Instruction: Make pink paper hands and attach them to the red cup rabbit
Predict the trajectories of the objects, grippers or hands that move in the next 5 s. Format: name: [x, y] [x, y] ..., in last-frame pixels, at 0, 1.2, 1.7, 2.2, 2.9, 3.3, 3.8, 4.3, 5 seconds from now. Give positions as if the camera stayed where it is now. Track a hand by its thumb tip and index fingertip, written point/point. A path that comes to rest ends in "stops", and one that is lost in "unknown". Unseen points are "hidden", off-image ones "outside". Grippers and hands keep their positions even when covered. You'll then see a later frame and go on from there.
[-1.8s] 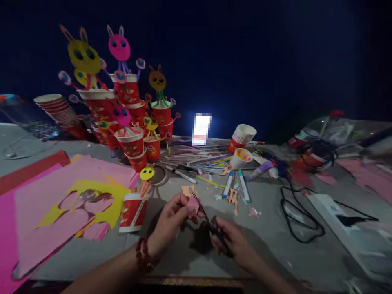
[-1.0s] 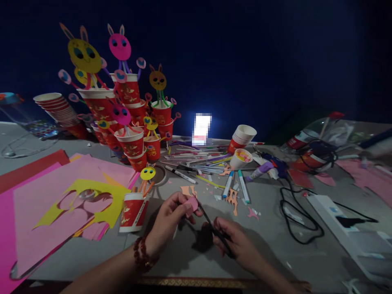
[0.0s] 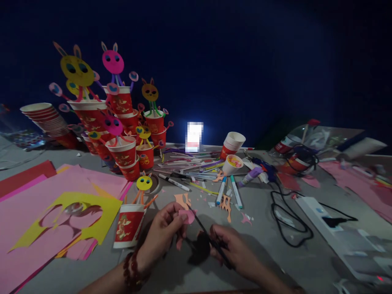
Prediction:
left hand: [189, 211]/[184, 218] [188, 214]/[185, 223] [187, 212]/[184, 222] [185, 211]/[182, 219] [190, 218]/[187, 227] [189, 217]/[187, 225] [187, 214]/[182, 222] [189, 217]/[186, 226] [187, 214]/[184, 223]
right hand: [203, 250]/[219, 248] [206, 257]/[220, 253] [205, 257]/[221, 252] [205, 255]/[221, 253] [204, 259]/[219, 253] [205, 254]/[219, 254] [207, 252]/[222, 252] [205, 257]/[222, 254] [209, 255]/[224, 255]

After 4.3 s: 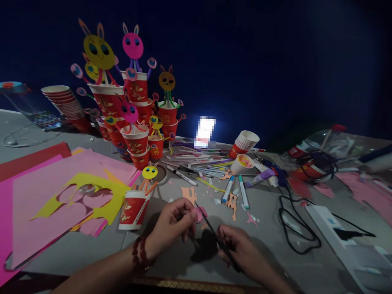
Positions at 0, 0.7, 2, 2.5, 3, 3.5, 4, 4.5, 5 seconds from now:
black-handled scissors: [217, 237] [218, 237] [219, 238] [221, 238] [221, 220] [212, 212] [216, 218] [220, 222] [220, 219]
small pink paper circle: [197, 214] [197, 212] [197, 213] [197, 214] [197, 212] [199, 214] [200, 224] [201, 222] [198, 219]
left hand: [199, 210]/[193, 218] [197, 207]/[191, 215] [197, 207]/[191, 215] [196, 208]/[191, 215] [196, 205]/[191, 214] [198, 209]/[192, 216] [205, 219]/[197, 223] [206, 220]/[197, 223] [203, 217]/[197, 220]
right hand: [210, 249]/[226, 249] [215, 249]/[228, 250] [214, 250]/[229, 251] [215, 251]/[233, 249] [229, 231]/[232, 226] [204, 222]/[205, 224] [206, 228]/[209, 229] [226, 232]/[228, 231] [231, 231]/[229, 224]

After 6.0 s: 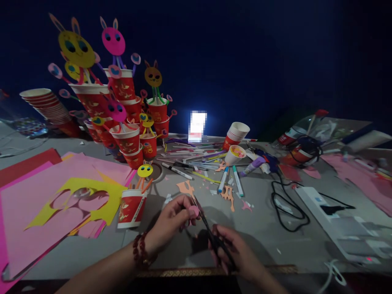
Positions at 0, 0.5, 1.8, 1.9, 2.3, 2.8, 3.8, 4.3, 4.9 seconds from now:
black-handled scissors: [210, 233] [210, 233] [220, 211] [224, 212] [232, 221] stops
small pink paper circle: [194, 212] [193, 212] [195, 208] [198, 211] [204, 220] [197, 207] [198, 234] [197, 233] [195, 231]
small pink paper circle: hidden hidden hidden hidden hidden [220, 229] [214, 229] stops
pink paper offcut: hidden hidden hidden hidden hidden [196, 235] [173, 204] stops
left hand: [198, 209]/[189, 215] [198, 210]/[190, 214] [197, 207]/[191, 209] [200, 209]/[192, 210] [213, 221]/[202, 222] [207, 212]/[198, 213] [198, 233]/[196, 225] [191, 242]/[201, 231] [173, 261]/[177, 270]
right hand: [211, 247]/[211, 247] [213, 247]/[214, 248] [232, 222]/[229, 213] [234, 223]/[233, 216] [232, 228]/[235, 221] [220, 224]/[223, 230] [216, 223]/[216, 224] [219, 219]/[222, 221] [239, 182]/[235, 181]

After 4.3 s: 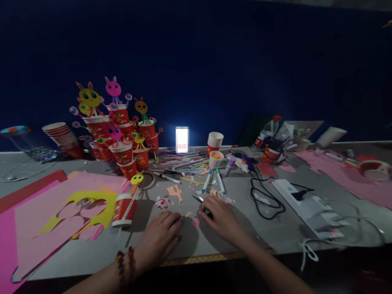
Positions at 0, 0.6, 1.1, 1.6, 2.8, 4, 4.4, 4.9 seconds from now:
thin roll of tape: [146, 180] [146, 180] [146, 181] [164, 196] [178, 202] [173, 207] [173, 209] [159, 208]
left hand: [177, 234]/[185, 223] [158, 245]/[162, 253] [122, 239]/[125, 246] [141, 212]/[144, 197] [176, 219]/[185, 215] [170, 217]/[177, 215] [169, 215]/[173, 217] [163, 224]/[168, 212]
right hand: [201, 212]/[203, 213] [212, 177]/[210, 178] [151, 188]/[146, 189] [170, 199]/[174, 196] [188, 210]/[187, 210] [183, 216]/[185, 219] [182, 220]/[183, 223] [184, 215]/[186, 219]

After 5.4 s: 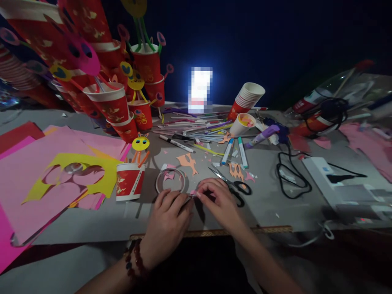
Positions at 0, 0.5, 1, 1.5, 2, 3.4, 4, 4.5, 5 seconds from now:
thin roll of tape: [171, 182] [171, 182] [171, 182] [171, 182] [171, 182] [191, 184] [192, 190] [197, 192] [172, 174]
left hand: [190, 210]/[196, 201] [190, 210]/[196, 201] [187, 216]/[196, 206] [187, 216]/[196, 206] [179, 210]/[188, 203] [195, 205]/[203, 197] [191, 206]/[204, 199] [184, 203]/[192, 196] [173, 188]/[184, 179]
right hand: [199, 191]/[200, 197] [198, 190]/[198, 195] [198, 194]/[197, 193] [201, 191]/[199, 181] [200, 194]/[195, 191] [212, 198]/[213, 202] [207, 202]/[208, 207] [225, 207]/[226, 213] [233, 196]/[232, 199]

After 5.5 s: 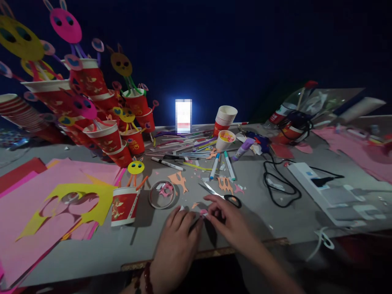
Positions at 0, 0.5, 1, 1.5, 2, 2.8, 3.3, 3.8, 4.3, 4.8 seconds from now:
small pink paper circle: [204, 212] [203, 212] [203, 211] [205, 214] [196, 221] [193, 219] [189, 221] stops
left hand: [196, 231]/[205, 218] [196, 231]/[203, 219] [200, 232]/[205, 218] [201, 233]/[204, 217] [193, 224]/[194, 229] [191, 221]/[192, 228] [186, 223]/[190, 228] [185, 225]/[190, 230] stops
right hand: [209, 212]/[204, 202] [209, 211]/[204, 203] [210, 211]/[204, 208] [207, 213]/[205, 214] [202, 219]/[201, 219] [200, 218]/[197, 221] [196, 222]/[190, 223] [196, 223]/[188, 226] [195, 223]/[188, 225] [197, 219]/[193, 224]

